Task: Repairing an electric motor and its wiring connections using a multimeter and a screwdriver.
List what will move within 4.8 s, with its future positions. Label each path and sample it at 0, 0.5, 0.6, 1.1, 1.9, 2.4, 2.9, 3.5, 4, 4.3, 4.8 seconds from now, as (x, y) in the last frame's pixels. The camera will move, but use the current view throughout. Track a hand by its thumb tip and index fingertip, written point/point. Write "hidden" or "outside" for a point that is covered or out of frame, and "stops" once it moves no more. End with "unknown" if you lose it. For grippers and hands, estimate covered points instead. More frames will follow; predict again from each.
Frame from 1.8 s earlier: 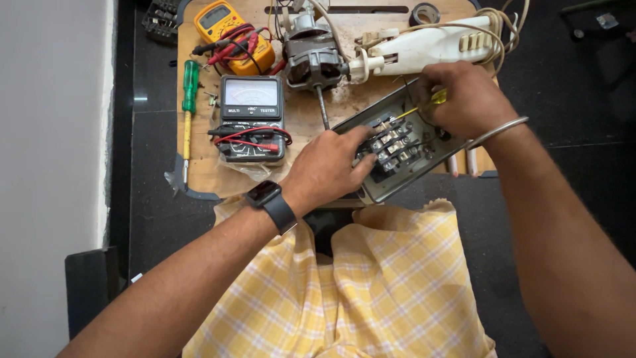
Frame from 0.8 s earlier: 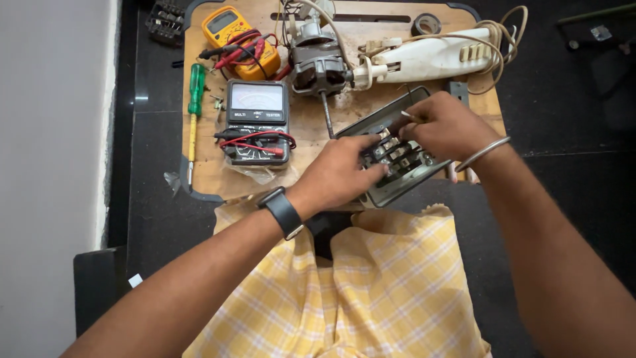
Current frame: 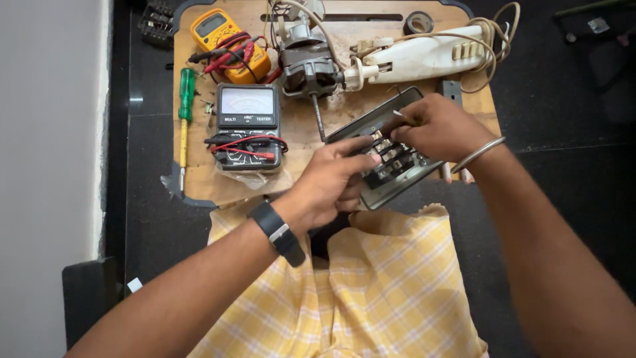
small yellow screwdriver: (408, 119) (407, 123) (403, 126) (411, 125) (424, 123) (411, 125) (412, 123) (404, 127) (399, 122) (402, 123) (400, 135)
left hand: (377, 161)/(381, 141) (374, 165)/(377, 143) (376, 168)/(376, 144) (366, 177)/(367, 142) (363, 175)/(366, 144) (366, 174)/(368, 145) (367, 176)/(370, 145) (360, 177)/(365, 146) (360, 176)/(368, 145) stops
right hand: (394, 134)/(388, 133) (397, 135)/(394, 128) (394, 138)/(391, 135) (432, 119)/(433, 110) (435, 132)/(419, 120) (416, 133)/(405, 121) (417, 131)/(405, 121) (386, 137)/(390, 130) (384, 133)/(394, 128) (387, 138)/(395, 130) (388, 142)/(391, 132)

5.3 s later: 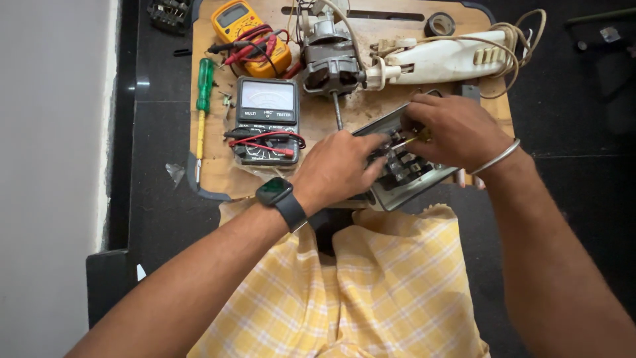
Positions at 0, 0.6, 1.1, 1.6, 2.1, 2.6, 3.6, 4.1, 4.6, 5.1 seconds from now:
small yellow screwdriver: (416, 138) (424, 132) (431, 127) (424, 129) (416, 128) (449, 115) (398, 169) (388, 170) (387, 172) (379, 175)
small metal contact piece: (393, 138) (398, 134) (400, 134) (399, 136) (399, 135) (369, 116) (359, 145) (359, 148) stops
left hand: (384, 163)/(384, 142) (381, 169)/(393, 134) (378, 173)/(399, 135) (379, 174)/(394, 134) (381, 174)/(396, 134) (368, 117)/(360, 124) (354, 145)/(347, 153) (357, 148)/(348, 156) (357, 152)/(353, 165) (355, 155)/(351, 164)
right hand: (411, 145)/(413, 127) (414, 138)/(413, 122) (412, 137)/(412, 122) (418, 134)/(411, 123) (420, 129)/(407, 120) (423, 129)/(422, 121) (397, 180)/(391, 152) (396, 182)/(378, 162) (389, 188)/(377, 160) (384, 191)/(373, 165)

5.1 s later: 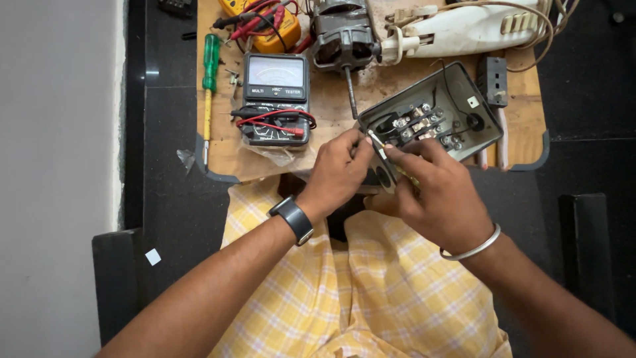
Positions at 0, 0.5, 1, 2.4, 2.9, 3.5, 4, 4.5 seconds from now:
small yellow screwdriver: (395, 160) (379, 147) (373, 145) (374, 144) (373, 141) (375, 144) (405, 136) (400, 121)
small metal contact piece: (369, 133) (368, 131) (366, 130) (365, 128) (366, 127) (365, 126) (370, 120) (391, 129)
left hand: (369, 140)/(365, 150) (371, 137)/(367, 150) (370, 137)/(369, 151) (367, 133)/(371, 149) (369, 133)/(370, 151) (366, 132)/(369, 147) (370, 126)/(369, 141) (387, 127)/(377, 146)
right hand: (400, 178)/(388, 150) (385, 182)/(377, 150) (386, 177)/(374, 150) (385, 177)/(376, 151) (382, 175)/(375, 147) (381, 180)/(374, 148) (406, 150)/(404, 119) (393, 139)/(394, 148)

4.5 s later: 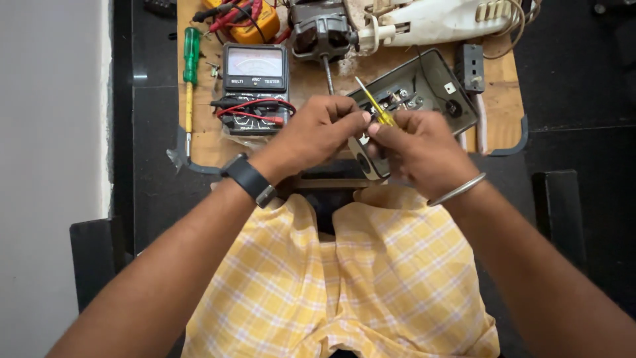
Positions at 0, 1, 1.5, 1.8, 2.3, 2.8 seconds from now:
small yellow screwdriver: (379, 110) (368, 145) (353, 129) (351, 128) (355, 123) (413, 124)
small metal contact piece: (371, 118) (352, 124) (347, 121) stops
left hand: (366, 117)/(359, 136) (349, 124)/(350, 136) stops
right hand: (372, 128)/(374, 137) (365, 177)/(366, 127) (364, 180)/(360, 131) (363, 179)/(362, 130) (366, 178)/(364, 126) (399, 139)/(399, 142)

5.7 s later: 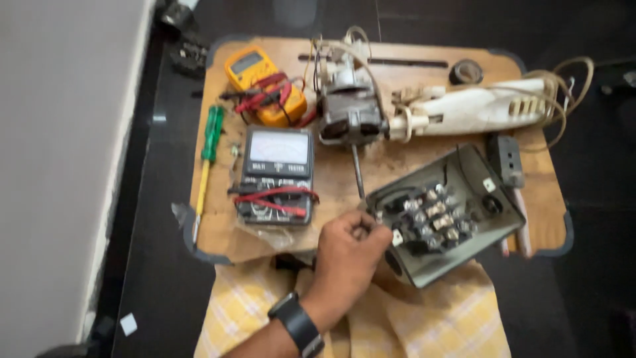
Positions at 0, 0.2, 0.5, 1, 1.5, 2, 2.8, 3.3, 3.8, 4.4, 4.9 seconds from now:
small yellow screwdriver: hidden hidden (428, 255) (391, 244) (381, 240) (383, 243) (383, 240) (385, 244) (453, 211) (445, 209) (444, 210)
small metal contact piece: (380, 216) (381, 218) (377, 219) (372, 222) (373, 225) (374, 227) (370, 221) (370, 220) (413, 244) (420, 241) (418, 236)
left hand: (385, 232)/(381, 244) (386, 231)/(383, 243) (382, 233)/(380, 246) (379, 234)/(374, 247) (380, 236)/(377, 249) (379, 236)/(376, 248) (377, 232)/(376, 241) (376, 230)/(376, 239) (413, 256)/(404, 255) (417, 253)/(415, 257) (407, 240)/(411, 255)

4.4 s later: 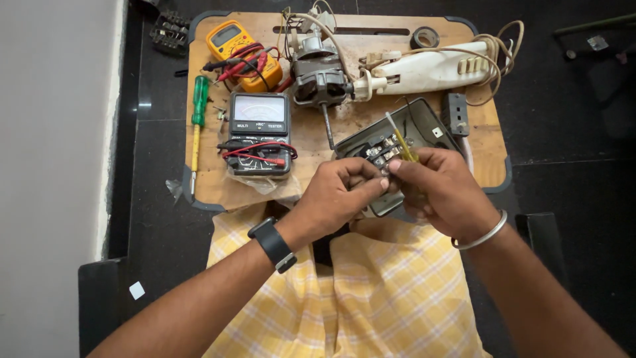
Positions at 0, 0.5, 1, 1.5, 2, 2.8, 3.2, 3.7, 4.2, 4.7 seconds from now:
small yellow screwdriver: (403, 145) (403, 146) (398, 158) (423, 112) (399, 116) (396, 118) (400, 102) (404, 90) (410, 87) (402, 87)
open grey metal switch box: (399, 155) (399, 155) (399, 155) (394, 156) (389, 155) (390, 157) (388, 158) stops
small metal contact piece: (386, 174) (383, 169) (379, 180) hidden hidden (380, 143) stops
left hand: (383, 183)/(382, 189) (373, 171)/(377, 185) (379, 195)/(367, 193) (358, 160)/(355, 150) (369, 187)/(371, 145) (370, 187)/(372, 145) (369, 187)/(372, 141) (364, 187)/(371, 140) (362, 187)/(369, 140) (364, 187)/(366, 137)
right hand: (396, 165)/(394, 179) (397, 166)/(394, 172) (387, 177)/(384, 182) (417, 131)/(418, 125) (399, 133)/(401, 122) (392, 138)/(390, 131) (394, 135)/(399, 125) (395, 134)/(406, 122) (390, 135)/(404, 118) (389, 126)/(405, 109)

